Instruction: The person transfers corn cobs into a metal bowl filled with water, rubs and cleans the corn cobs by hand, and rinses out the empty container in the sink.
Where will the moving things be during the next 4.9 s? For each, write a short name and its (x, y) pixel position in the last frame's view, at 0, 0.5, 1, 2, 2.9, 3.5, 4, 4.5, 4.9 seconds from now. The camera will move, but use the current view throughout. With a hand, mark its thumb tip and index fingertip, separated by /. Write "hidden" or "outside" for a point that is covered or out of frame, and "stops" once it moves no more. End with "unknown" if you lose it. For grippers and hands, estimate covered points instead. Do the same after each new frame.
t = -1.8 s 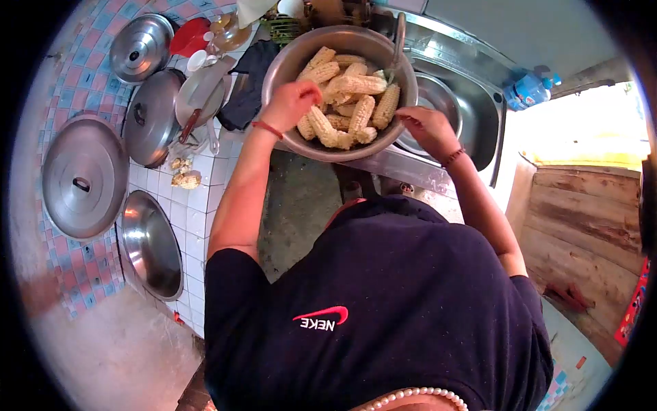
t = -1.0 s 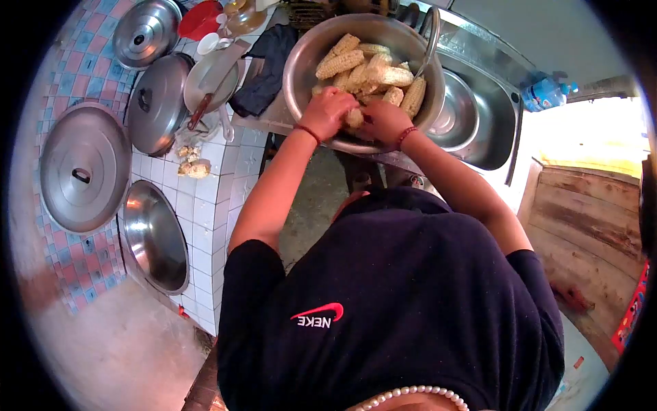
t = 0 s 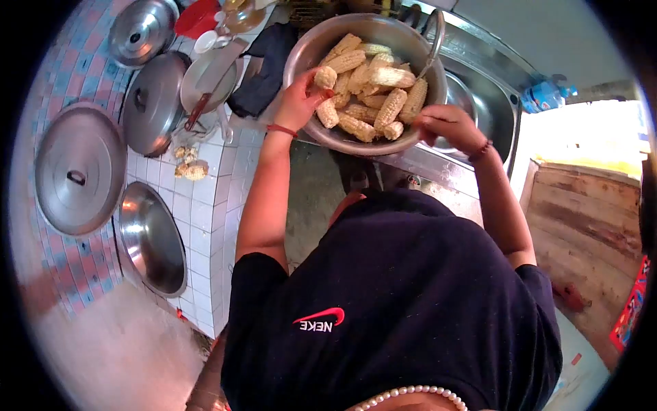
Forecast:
husked corn cob: (325, 78) (363, 75) (394, 75) (416, 62) hidden hidden hidden hidden hidden
left hand: (333, 93)/(321, 72) (409, 77)/(407, 62) (383, 57)/(391, 62) (413, 60)/(413, 62) (392, 30)/(402, 35) (373, 98)/(381, 93) (372, 99)/(372, 92) (413, 78)/(407, 57) (385, 52)/(387, 42)
right hand: (425, 120)/(419, 125) (480, 106)/(477, 96) (426, 57)/(415, 55) (432, 91)/(431, 65) (422, 75)/(420, 64) (434, 109)/(431, 102) (484, 126)/(481, 118) (405, 94)/(420, 83) (396, 98)/(410, 81)

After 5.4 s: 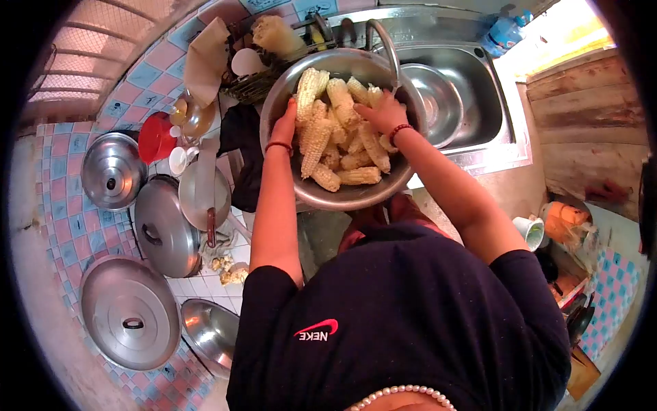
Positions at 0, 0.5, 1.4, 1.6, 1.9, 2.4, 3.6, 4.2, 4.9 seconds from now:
large pale corn cob: (340, 100) (348, 93) (336, 96) (346, 91) (357, 92) (362, 93) (359, 96) (381, 91) (355, 99)
left hand: (291, 100)/(298, 109) (304, 97)/(321, 96) (319, 118)/(319, 103) (332, 121)/(334, 98) (344, 125)/(341, 103) (340, 122)/(340, 113) (339, 113)/(341, 111) (354, 122)/(353, 117) (344, 120)/(350, 99)
right hand: (358, 109)/(380, 94) (359, 106)/(356, 106) (339, 114)/(338, 89) (352, 108)/(342, 84) (364, 111)/(351, 85) (367, 114)/(360, 82) (363, 112)/(361, 83) (363, 101)/(379, 81) (380, 97)/(374, 93)

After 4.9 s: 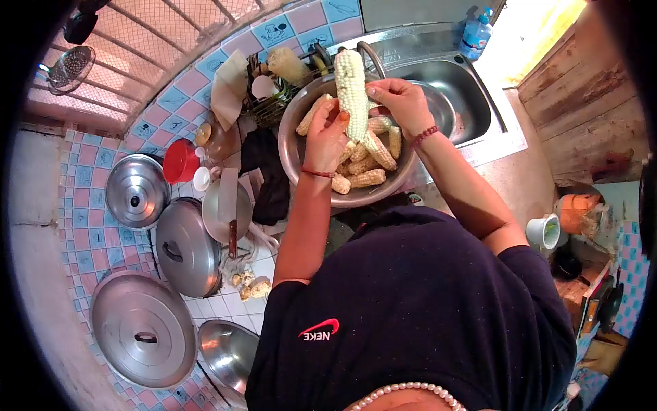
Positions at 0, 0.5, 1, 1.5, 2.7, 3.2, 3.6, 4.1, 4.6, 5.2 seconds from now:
large pale corn cob: (352, 95) (354, 99) (349, 104) (366, 108) (376, 97) (376, 97) (374, 105) (381, 97) (379, 97) (376, 106)
left hand: (345, 111)/(348, 96) (339, 118)/(352, 104) (331, 122)/(349, 106) (361, 117)/(364, 99) (366, 114)/(368, 104) (372, 112)/(368, 106) (349, 109)/(351, 105) (367, 120)/(360, 109) (370, 120)/(358, 107) (332, 112)/(334, 104)
right hand: (370, 89)/(366, 89) (376, 90)/(373, 83) (368, 107)/(372, 101) (369, 93)/(362, 83) (375, 89)/(381, 79) (376, 90)/(377, 84) (381, 80)/(374, 87) (379, 77)/(383, 83) (371, 83)/(387, 86) (383, 81)/(385, 88)

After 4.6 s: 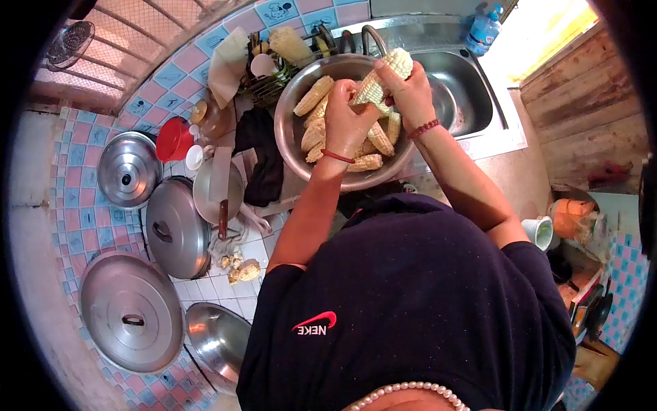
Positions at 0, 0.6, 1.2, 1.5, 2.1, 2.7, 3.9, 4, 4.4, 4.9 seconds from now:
large pale corn cob: (382, 79) (379, 88) (384, 83) (382, 89) (317, 90) hidden hidden hidden hidden hidden
pale corn cob with uneven kernels: hidden hidden hidden hidden hidden (345, 83) (352, 90) (358, 89) (356, 94) (355, 94)
left hand: (371, 102)/(360, 88) (332, 92)/(335, 84) (365, 102)/(359, 88) (367, 110)/(361, 103) (311, 101)/(302, 95) (317, 81)/(333, 89) (321, 92)/(320, 79) (326, 88)/(324, 73) (344, 99)/(322, 75) (312, 96)/(317, 86)
right hand: (375, 63)/(391, 69) (388, 63)/(389, 71) (388, 64)/(393, 69) (373, 80)/(390, 79) (355, 112)/(367, 99) (348, 91)/(345, 90) (383, 80)/(365, 84) (387, 82)/(367, 88) (382, 88)/(374, 87) (381, 83)/(371, 87)

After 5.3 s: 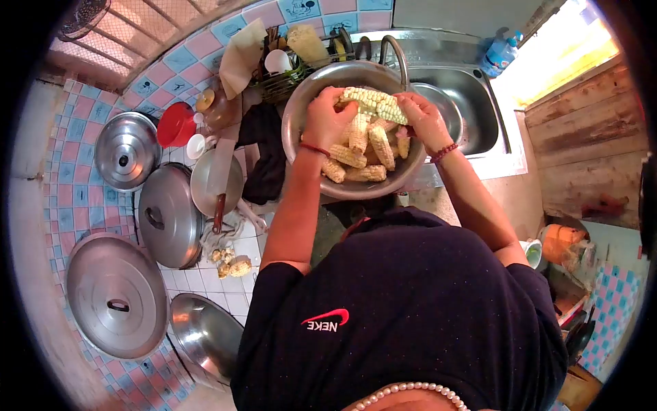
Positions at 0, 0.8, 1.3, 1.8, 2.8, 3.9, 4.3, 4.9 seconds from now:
pale corn cob with uneven kernels: (374, 105) (372, 104) (369, 104) (372, 97) (363, 98) (360, 87) hidden hidden
long husked corn cob: hidden hidden hidden hidden hidden (385, 103) (366, 86) (347, 76)
left hand: (350, 102)/(344, 91) (360, 104)/(361, 102) (365, 108)/(366, 99) (368, 111)/(371, 108) (360, 106)/(360, 102) (323, 93)/(341, 98) (337, 107)/(339, 99) (310, 119)/(332, 117)
right hand: (403, 98)/(393, 99) (400, 104)/(387, 104) (400, 108)/(390, 105) (390, 114)/(389, 97) (382, 118)/(380, 98) (376, 87)/(364, 101) (386, 105)/(392, 99) (361, 107)/(347, 119)

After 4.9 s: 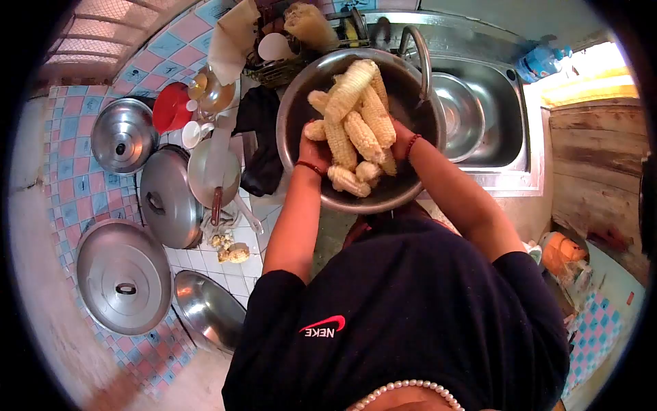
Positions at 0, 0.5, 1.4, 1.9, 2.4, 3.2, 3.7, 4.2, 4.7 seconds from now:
long husked corn cob: (349, 90) (352, 117) (352, 117) (352, 117) (362, 113) (370, 109) (366, 120) (361, 137) hidden
left hand: (310, 118)/(335, 114) (313, 129)/(321, 117) (313, 126)/(316, 118) (348, 131)/(327, 108) (371, 105)/(358, 85) (377, 92)/(369, 90) (350, 101)/(343, 84) (348, 115)/(360, 112) (332, 199)/(350, 189)
right hand: (370, 109)/(354, 119) (409, 129)/(411, 119) (395, 128)/(399, 99) (377, 138)/(390, 103) (372, 119)/(383, 98) (392, 141)/(402, 122) (385, 112)/(399, 92) (421, 148)/(408, 137) (427, 185)/(414, 179)

